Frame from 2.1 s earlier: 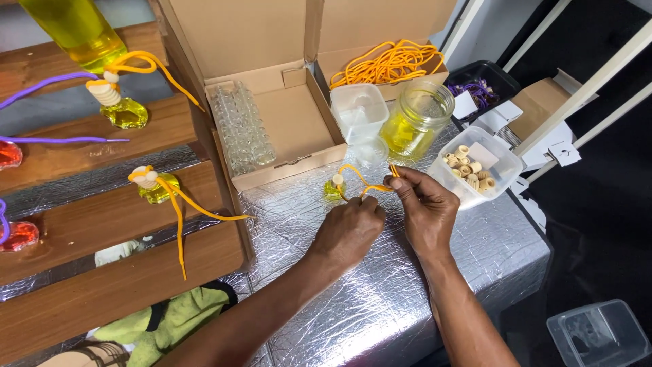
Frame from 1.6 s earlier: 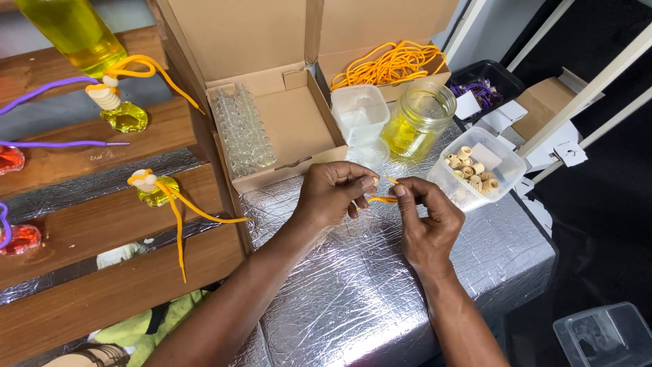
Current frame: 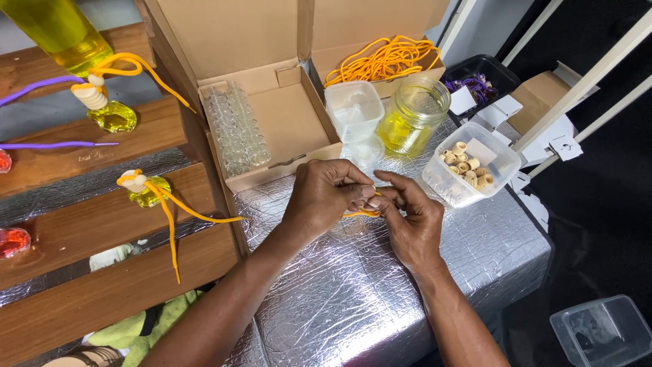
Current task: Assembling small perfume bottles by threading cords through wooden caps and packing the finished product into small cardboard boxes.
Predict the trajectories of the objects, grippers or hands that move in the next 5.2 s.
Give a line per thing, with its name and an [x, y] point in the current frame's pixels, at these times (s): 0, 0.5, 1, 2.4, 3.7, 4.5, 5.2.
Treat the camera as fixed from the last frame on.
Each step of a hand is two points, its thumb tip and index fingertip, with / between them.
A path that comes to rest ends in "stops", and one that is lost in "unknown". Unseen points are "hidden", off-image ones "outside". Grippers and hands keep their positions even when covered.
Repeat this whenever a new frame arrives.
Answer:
small yellow perfume bottle with wooden cap: [327, 198] [327, 198] [327, 198] [362, 196] [358, 198] [360, 206] [364, 207]
orange cord: [364, 213] [362, 218] [327, 172] [375, 170] [376, 171] [383, 180] [388, 184]
small wooden bead: [374, 192] [366, 192] [358, 192] [384, 187] hidden hidden hidden
left hand: [367, 190]/[370, 186] [358, 182]/[370, 182] [317, 129]/[325, 136] [368, 204]/[359, 178] [364, 210]/[376, 171] [366, 217]/[381, 200] [381, 199]/[387, 196]
right hand: [371, 196]/[374, 178] [369, 196]/[371, 188] [357, 192]/[355, 184] [384, 186]/[386, 180] [381, 184]/[381, 188] [393, 183]/[392, 188] [395, 184]/[395, 191]

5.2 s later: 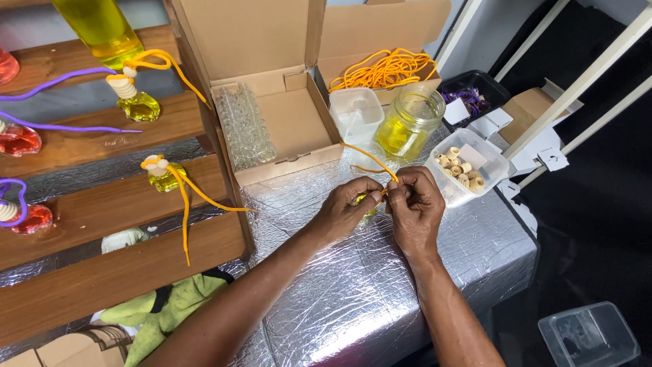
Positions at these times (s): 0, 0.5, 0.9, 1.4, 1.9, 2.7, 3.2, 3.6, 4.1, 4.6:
small yellow perfume bottle with wooden cap: [364, 202] [363, 196] [364, 196] [346, 177] [345, 185] [345, 185] [343, 187] [341, 189] stops
orange cord: [388, 172] [385, 166] [374, 171] [372, 177] [366, 174] [370, 192] [402, 201] [428, 208] stops
left hand: [380, 195]/[385, 193] [374, 192]/[381, 178] [375, 192]/[373, 170] [358, 176]/[359, 162] [343, 178]/[354, 167] [333, 196]/[344, 162] [481, 209]/[469, 185] [351, 209]/[330, 211] outside/[17, 350] outside/[3, 347]
right hand: [393, 180]/[393, 187] [392, 178]/[389, 188] [390, 183]/[377, 167] [364, 183]/[361, 177] [372, 183]/[375, 198] [359, 195]/[359, 175] [356, 200]/[357, 188] [318, 242]/[314, 241] [309, 257]/[296, 260] [311, 257]/[295, 256]

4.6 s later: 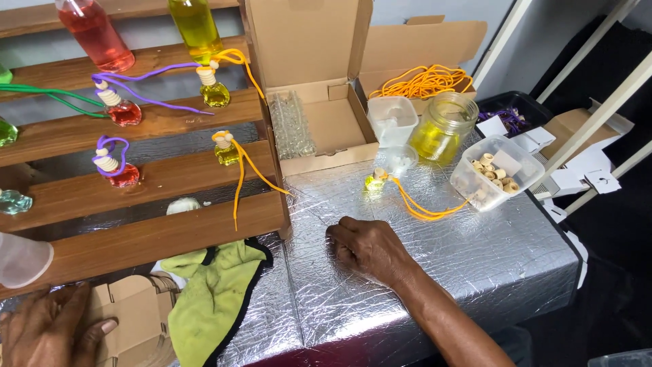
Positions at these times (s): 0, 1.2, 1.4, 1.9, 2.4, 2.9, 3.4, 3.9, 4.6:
small folding cardboard box: [122, 321] [204, 270] [353, 233] [368, 214] [363, 210] [359, 180] [356, 218] [364, 207] [363, 211]
left hand: [111, 322]/[86, 285] [187, 277]/[190, 260] [327, 219]/[326, 202] [340, 220]/[331, 204] [316, 190]/[322, 184] [313, 164]/[315, 155] [340, 165]/[330, 147] [346, 193]/[345, 169] [340, 186]/[353, 171]
right hand: [346, 240]/[331, 237] [350, 220]/[345, 213] [406, 198]/[387, 183] [406, 186]/[409, 190] [407, 185]/[412, 180] [414, 183]/[422, 181] [392, 198]/[388, 184] [384, 196]/[385, 180] [387, 191]/[389, 188]

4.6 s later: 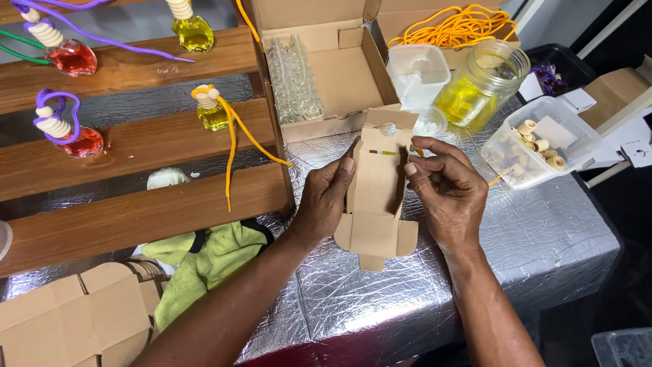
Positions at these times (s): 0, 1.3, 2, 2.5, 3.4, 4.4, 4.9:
small folding cardboard box: [379, 190] [375, 212] [375, 217] [376, 223] [381, 219] [379, 213] [377, 202]
left hand: [354, 159]/[369, 140] [365, 170]/[360, 156] [366, 174]/[364, 164] [379, 185]/[379, 158] [370, 178]/[373, 158] [362, 167]/[360, 156] [362, 168]/[352, 153]
right hand: [409, 165]/[412, 161] [407, 166]/[398, 151] [394, 171]/[395, 154] [393, 177]/[389, 164] [413, 162]/[401, 161] [382, 212]/[388, 146] [370, 234]/[399, 134]

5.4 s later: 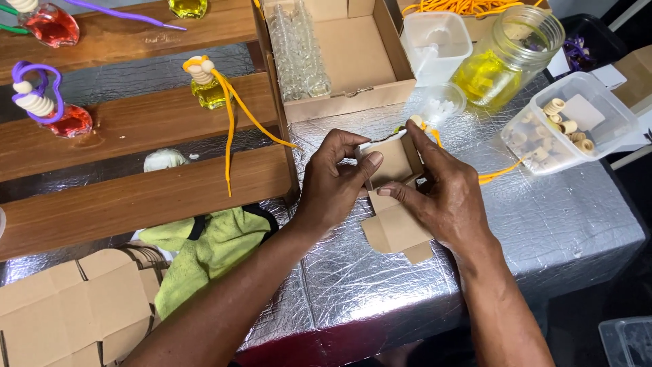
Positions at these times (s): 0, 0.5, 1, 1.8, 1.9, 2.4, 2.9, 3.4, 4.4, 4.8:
small yellow perfume bottle with wooden cap: [403, 128] [403, 128] [403, 128] [392, 160] [376, 169] [370, 176] [369, 166] [364, 166] stops
orange cord: [491, 176] [491, 176] [491, 176] [417, 203] [406, 209] [397, 188] [389, 171] [376, 161] [343, 187] [351, 185]
small folding cardboard box: [395, 191] [396, 198] [386, 198] [389, 192] [398, 197] [391, 195] [401, 180] [390, 174] [395, 163] [391, 163]
left hand: [377, 157]/[367, 145] [377, 155]/[368, 151] [361, 145]/[367, 150] [356, 143]/[367, 147] [357, 147]/[373, 151] [360, 151]/[375, 143] [363, 153]/[378, 142] [352, 152]/[357, 135] [345, 150]/[354, 137] [347, 149]/[354, 135]
right hand: [382, 190]/[410, 122] [398, 181]/[407, 131] [458, 129]/[462, 109] [410, 148]/[408, 133] [393, 160]/[389, 143] [379, 155]/[388, 151] [423, 147]/[431, 135] [398, 176]/[398, 156] [356, 223]/[381, 199] [404, 205]/[390, 186]

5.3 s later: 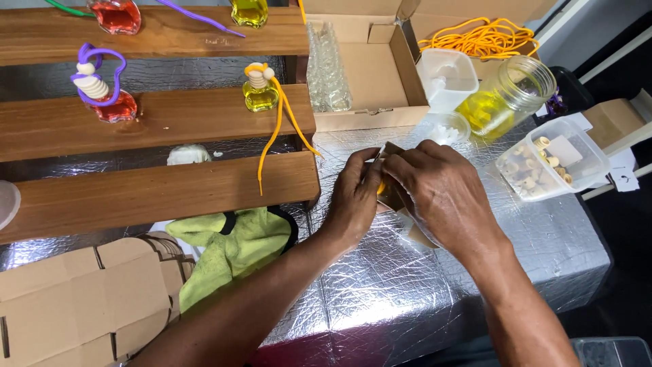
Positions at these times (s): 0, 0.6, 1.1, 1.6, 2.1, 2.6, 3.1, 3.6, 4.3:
orange cord: [381, 188] [398, 175] [398, 178] [391, 178] [392, 176] [399, 174] [395, 178] [395, 172] [391, 168]
small folding cardboard box: [398, 197] [412, 191] [409, 196] [402, 197] [408, 203] [414, 202] [406, 202] [412, 194] [394, 177]
left hand: [378, 160]/[385, 149] [383, 158]/[388, 146] [387, 164]/[392, 150] [386, 166]/[389, 149] [385, 162]/[394, 146] [393, 169]/[396, 151] [388, 171]/[391, 157] [385, 166]/[388, 151] [382, 162]/[371, 138]
right hand: [384, 187]/[389, 174] [438, 174]/[443, 160] [416, 184]/[413, 171] [398, 181]/[406, 177] [398, 173]/[394, 160] [410, 170]/[398, 156] [399, 176]/[400, 167] [445, 156]/[440, 151] [403, 188]/[417, 160]

